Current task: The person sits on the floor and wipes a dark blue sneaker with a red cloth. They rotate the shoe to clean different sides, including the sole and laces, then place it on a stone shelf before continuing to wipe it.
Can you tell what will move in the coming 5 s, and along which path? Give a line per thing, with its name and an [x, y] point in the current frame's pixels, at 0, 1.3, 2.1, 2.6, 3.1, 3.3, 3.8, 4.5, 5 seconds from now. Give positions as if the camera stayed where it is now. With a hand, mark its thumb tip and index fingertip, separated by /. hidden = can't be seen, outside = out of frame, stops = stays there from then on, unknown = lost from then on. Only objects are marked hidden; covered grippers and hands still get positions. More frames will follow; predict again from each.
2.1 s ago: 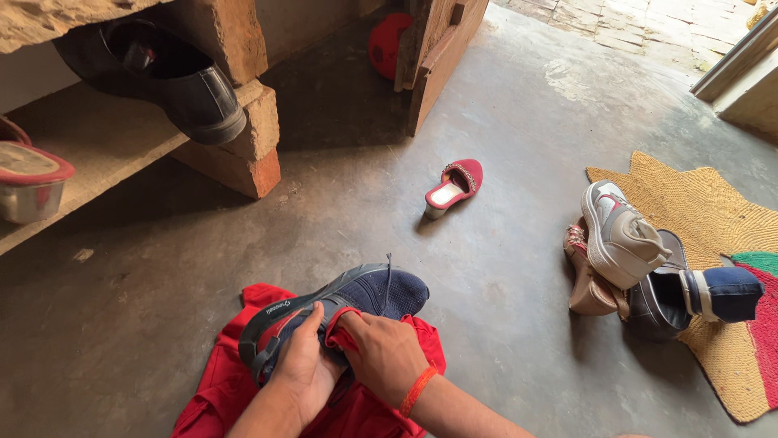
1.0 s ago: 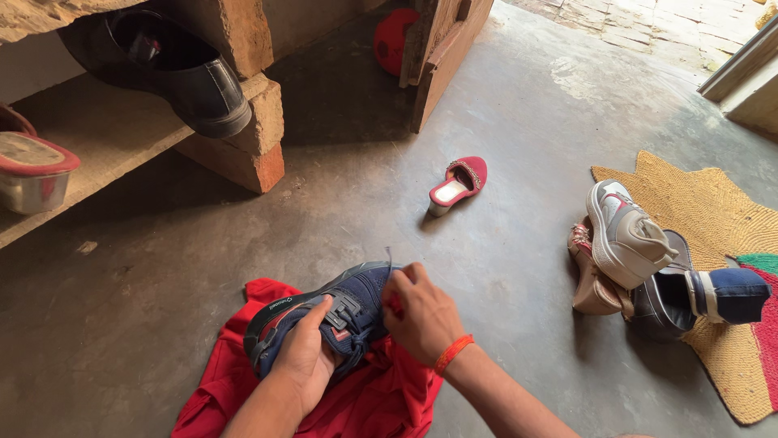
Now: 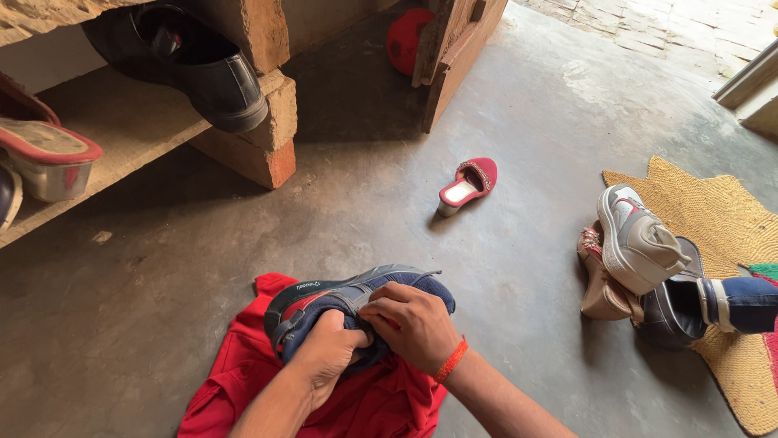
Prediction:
right hand: [368, 319]/[364, 315] [366, 326]/[362, 318] [370, 323]/[369, 309] [365, 317]/[369, 310] [369, 316]/[368, 309] [368, 319]/[367, 312] [366, 316]/[366, 311] [387, 327]/[379, 298] [369, 319]/[359, 305]

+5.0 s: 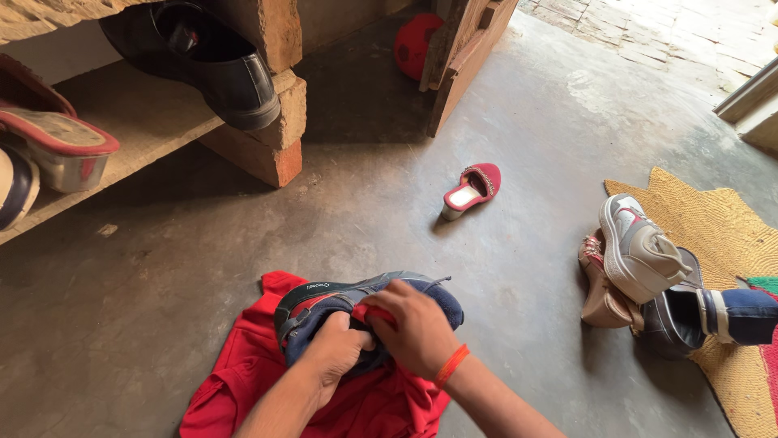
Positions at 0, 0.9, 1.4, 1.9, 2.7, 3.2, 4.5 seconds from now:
left hand: [371, 343]/[374, 317] [371, 343]/[370, 319] [369, 343]/[370, 317] [371, 343]/[367, 323] [366, 342]/[367, 319] [362, 330]/[362, 309] [347, 302]/[345, 304]
right hand: [375, 319]/[366, 304] [385, 331]/[375, 324] [384, 332]/[375, 324] [371, 317]/[365, 302] [376, 321]/[365, 308] [442, 271]/[444, 264] [443, 279]/[445, 270]

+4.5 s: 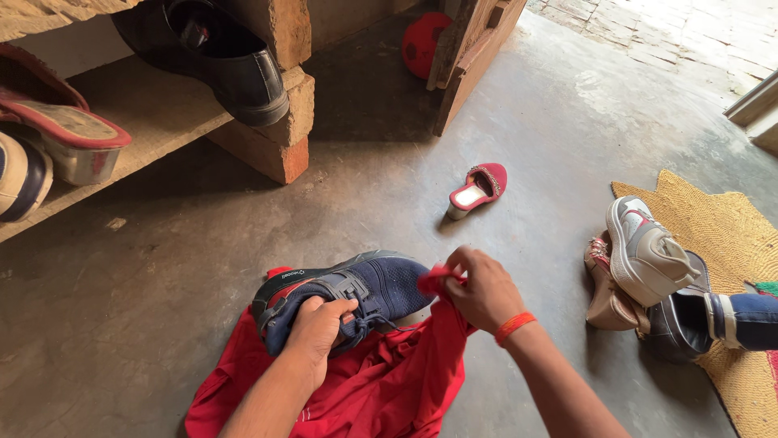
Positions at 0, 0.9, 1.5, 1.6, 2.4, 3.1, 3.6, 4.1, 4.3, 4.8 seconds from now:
dark blue sneaker: [348, 297] [354, 296] [365, 302] [365, 302] [364, 300] [346, 293] stops
red cloth: [362, 377] [353, 385] [366, 378] [367, 378] [367, 378] [366, 365] [380, 354] stops
left hand: [352, 300]/[350, 302] [362, 309]/[358, 308] [378, 306]/[379, 300] [381, 306]/[380, 300] [385, 309]/[379, 304] [360, 291]/[354, 296] [361, 292]/[359, 297] stops
right hand: [448, 278]/[450, 270] [395, 312]/[384, 298] [446, 274]/[454, 267] [440, 273]/[452, 271] [428, 280]/[436, 266] [447, 287]/[466, 293] [500, 226]/[493, 226] [497, 252]/[500, 239] [513, 242]/[519, 246] [516, 229]/[479, 242]

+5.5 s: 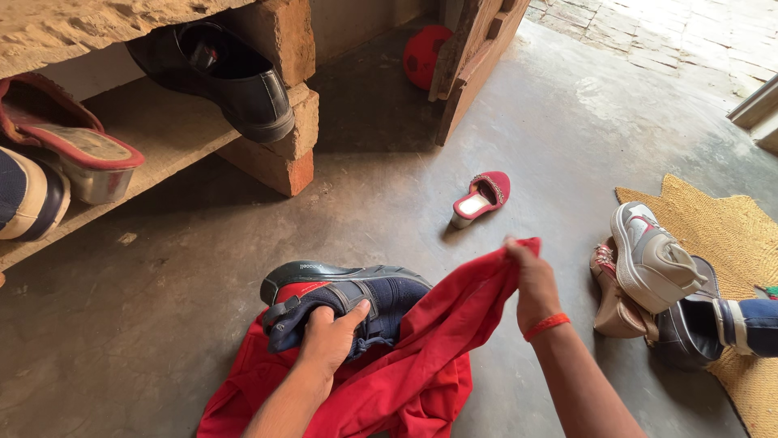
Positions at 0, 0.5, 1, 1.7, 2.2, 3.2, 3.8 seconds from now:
red cloth: [389, 371] [370, 382] [360, 388] stops
left hand: [365, 302]/[358, 299] [365, 303]/[358, 302] [361, 299]/[357, 304] [364, 301]/[359, 301] [375, 308]/[366, 305] [380, 311]/[367, 317] [384, 315]/[369, 317]
right hand: [513, 239]/[501, 235] [445, 293]/[436, 268] [417, 335]/[424, 293] [426, 342]/[439, 295] [412, 330]/[419, 286] [410, 327]/[413, 290] [415, 323]/[418, 281]

